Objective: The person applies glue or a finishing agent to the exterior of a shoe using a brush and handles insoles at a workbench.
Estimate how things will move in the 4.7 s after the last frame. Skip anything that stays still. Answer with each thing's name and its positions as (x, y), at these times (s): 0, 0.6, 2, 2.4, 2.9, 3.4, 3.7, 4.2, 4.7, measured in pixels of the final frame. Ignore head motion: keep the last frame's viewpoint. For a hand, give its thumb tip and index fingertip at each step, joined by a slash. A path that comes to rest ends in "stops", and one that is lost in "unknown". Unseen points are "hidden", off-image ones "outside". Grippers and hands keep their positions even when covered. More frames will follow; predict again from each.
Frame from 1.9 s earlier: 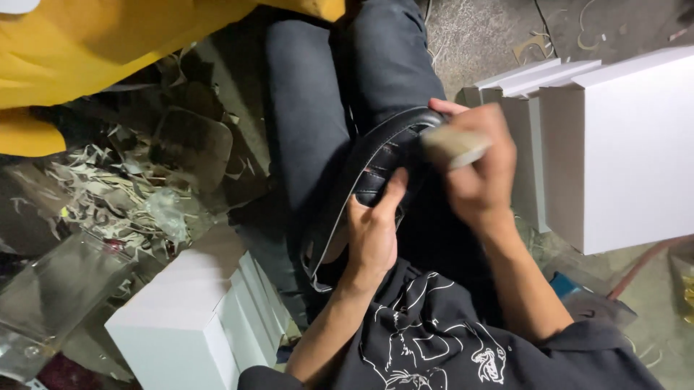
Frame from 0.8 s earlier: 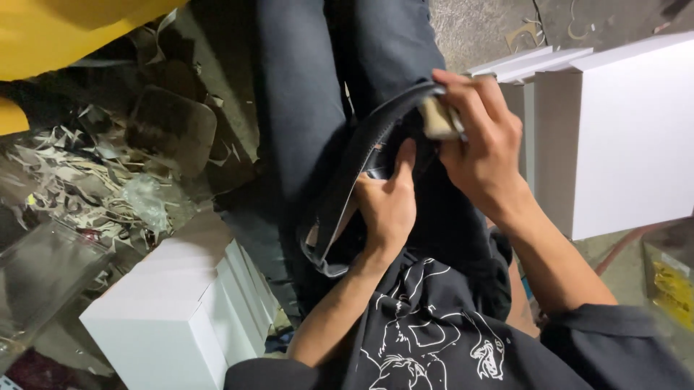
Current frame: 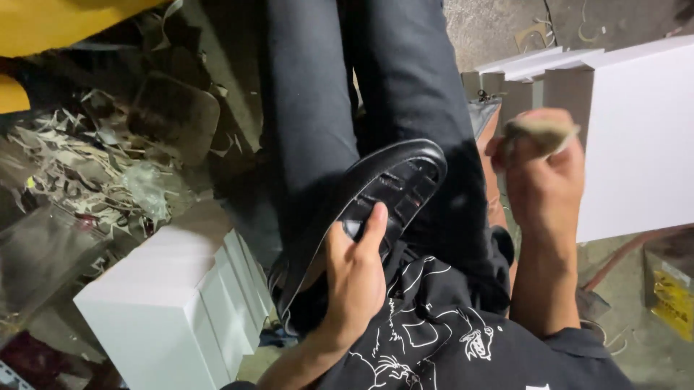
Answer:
black leather sandal shoe: (363, 214) (386, 210) (403, 200) (408, 192) (416, 188) (398, 196) (413, 190) stops
rolled beige rubbing pad: (539, 134) (500, 127) (549, 161) (496, 186) (503, 184) (506, 178) (506, 176) (515, 178) (518, 179)
left hand: (378, 210)/(377, 220) (402, 206)/(394, 208) (426, 209)/(434, 186) (445, 203)/(457, 182) (462, 206)/(474, 173) (442, 208)/(452, 195) (446, 181)/(457, 165) (429, 172)/(440, 157) (428, 176)/(443, 160)
right hand: (522, 135)/(522, 129) (481, 122)/(482, 118) (523, 166)/(539, 169) (482, 165)/(498, 178) (481, 161)/(500, 172) (484, 165)/(500, 180) (484, 163)/(506, 182) (490, 167)/(509, 184) (499, 172)/(515, 187)

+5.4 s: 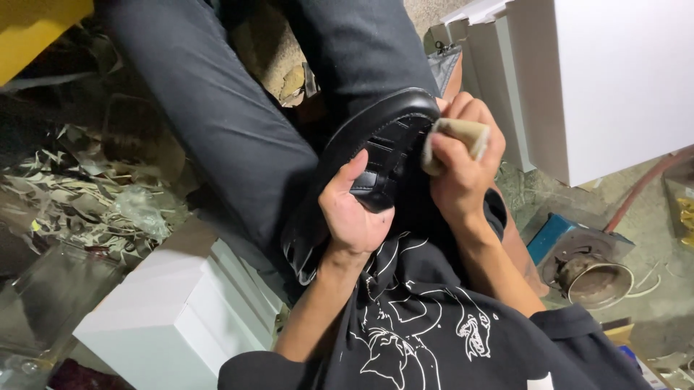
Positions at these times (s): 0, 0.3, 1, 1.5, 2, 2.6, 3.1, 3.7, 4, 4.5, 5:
rolled beige rubbing pad: (459, 139) (452, 136) (452, 139) (460, 141) (455, 140) (454, 145) (459, 147) (456, 144) (458, 144) (467, 147) (512, 127)
left hand: (364, 146)/(378, 124) (364, 147)/(382, 125) (361, 146)/(380, 128) (362, 150)/(380, 130) (361, 150)/(381, 129) (363, 154)/(383, 135) (360, 153)/(382, 134) (361, 150)/(381, 127) (357, 151)/(377, 127) (354, 150)/(376, 128) (344, 147)/(371, 128)
right hand: (431, 131)/(462, 145) (424, 123)/(451, 145) (423, 125)/(451, 148) (430, 126)/(454, 147) (422, 128)/(442, 146) (423, 129)/(437, 144) (430, 132)/(441, 145) (425, 129)/(439, 144) (427, 130)/(443, 145) (432, 138)/(448, 151) (518, 108)/(509, 122)

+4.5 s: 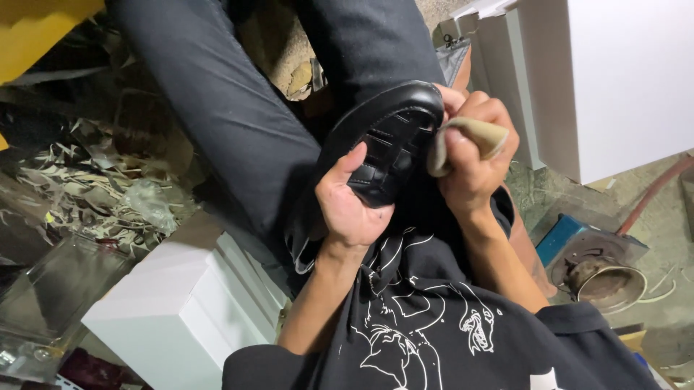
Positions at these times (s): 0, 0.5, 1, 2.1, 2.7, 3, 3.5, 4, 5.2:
black leather sandal shoe: (367, 157) (366, 160) (352, 153) (345, 138) (341, 142) (344, 137) (355, 143) (355, 148) (357, 127)
rolled beige rubbing pad: (473, 136) (521, 118) (501, 95) (415, 107) (401, 176) (394, 171) (476, 134) (398, 196) (438, 87)
left hand: (359, 141)/(382, 119) (348, 138)/(377, 120) (291, 129)/(361, 100) (289, 133)/(347, 90) (265, 142)/(335, 97) (270, 143)/(338, 98) (273, 144)/(344, 97) (264, 154)/(351, 120) (296, 142)/(373, 88)
right hand: (438, 127)/(453, 142) (528, 99)/(518, 114) (482, 89)/(489, 90) (400, 89)/(407, 95) (391, 174)/(389, 166) (380, 156)/(382, 151) (462, 121)/(459, 125) (387, 178)/(391, 176) (428, 71)/(432, 90)

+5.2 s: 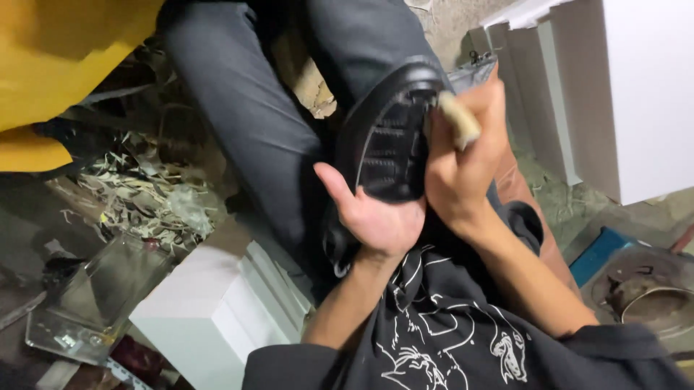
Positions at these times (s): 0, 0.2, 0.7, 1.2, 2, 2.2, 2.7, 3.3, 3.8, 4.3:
black leather sandal shoe: (380, 152) (388, 149) (399, 161) (394, 152) (393, 152) (394, 153) (396, 146) (392, 149) stops
rolled beige rubbing pad: (458, 117) (469, 118) (526, 19) (475, 144) (473, 132) (480, 123) (502, 126) (470, 143) stops
left hand: (321, 167)/(395, 114) (332, 163)/(401, 113) (328, 180)/(405, 130) (323, 168)/(376, 117) (349, 172)/(387, 126) (343, 172)/(385, 125) (340, 160)/(372, 112) (353, 164)/(381, 123) (353, 166)/(391, 127) (350, 168)/(391, 131)
right hand: (447, 103)/(451, 120) (456, 100)/(463, 120) outside (448, 137)/(466, 127) (455, 119)/(461, 127) (463, 120)/(470, 120) (468, 121)/(487, 117) (449, 129)/(458, 136) (450, 129)/(464, 133) (455, 130)/(463, 135)

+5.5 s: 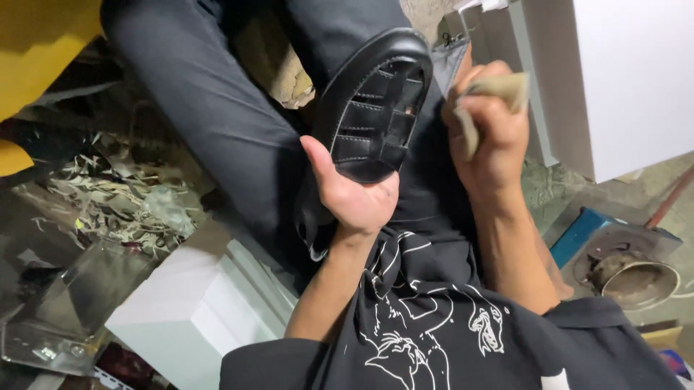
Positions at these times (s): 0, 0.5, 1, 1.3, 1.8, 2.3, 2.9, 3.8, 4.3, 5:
black leather sandal shoe: (363, 128) (359, 124) (361, 127) (364, 128) (364, 126) (357, 137) (362, 126) (333, 162) (349, 161) (341, 136)
rolled beige rubbing pad: (492, 97) (449, 100) (448, 99) (467, 105) (458, 107) (445, 106) (481, 109) (539, 77) (502, 81) (472, 99)
left hand: (301, 138)/(355, 88) (305, 133)/(349, 88) (316, 134)/(361, 94) (318, 136)/(361, 95) (310, 134)/(358, 86) (325, 139)/(375, 101) (313, 128)/(356, 87) (279, 174)/(332, 122) (380, 189)/(385, 166) (373, 134)/(360, 106)
right hand: (463, 101)/(473, 104) (422, 96)/(436, 99) (425, 102)/(439, 101) (439, 108)/(450, 108) (427, 123)/(445, 110) (421, 112)/(447, 112) (453, 115)/(473, 110) (537, 63)/(532, 51) (478, 95)/(480, 77) (450, 94)/(445, 94)

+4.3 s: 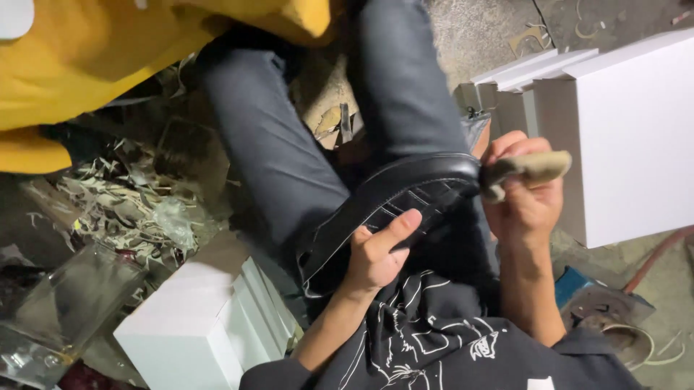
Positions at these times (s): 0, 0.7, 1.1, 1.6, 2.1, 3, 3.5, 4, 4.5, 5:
black leather sandal shoe: (380, 206) (380, 190) (387, 188) (363, 214) (330, 232) (345, 202) (350, 186) (368, 185) (388, 178) (363, 207)
rolled beige rubbing pad: (528, 169) (497, 173) (522, 162) (488, 158) (395, 206) (459, 159) (337, 233) (373, 235) (334, 190) (379, 111)
left hand: (403, 233)/(414, 216) (409, 188)/(399, 163) (412, 188)/(404, 157) (409, 211)/(408, 188) (409, 201)/(408, 180) (400, 233)/(407, 212) (405, 248)/(389, 246) (411, 251)/(400, 243) (410, 239)/(408, 231) (305, 251)/(295, 261)
right hand: (510, 176)/(509, 162) (481, 168)/(475, 166) (505, 173)/(498, 163) (474, 167)/(481, 161) (409, 188)/(397, 196) (438, 184)/(457, 170) (338, 236)/(356, 224) (371, 225)/(390, 222) (347, 178)/(365, 184) (369, 127)/(363, 108)

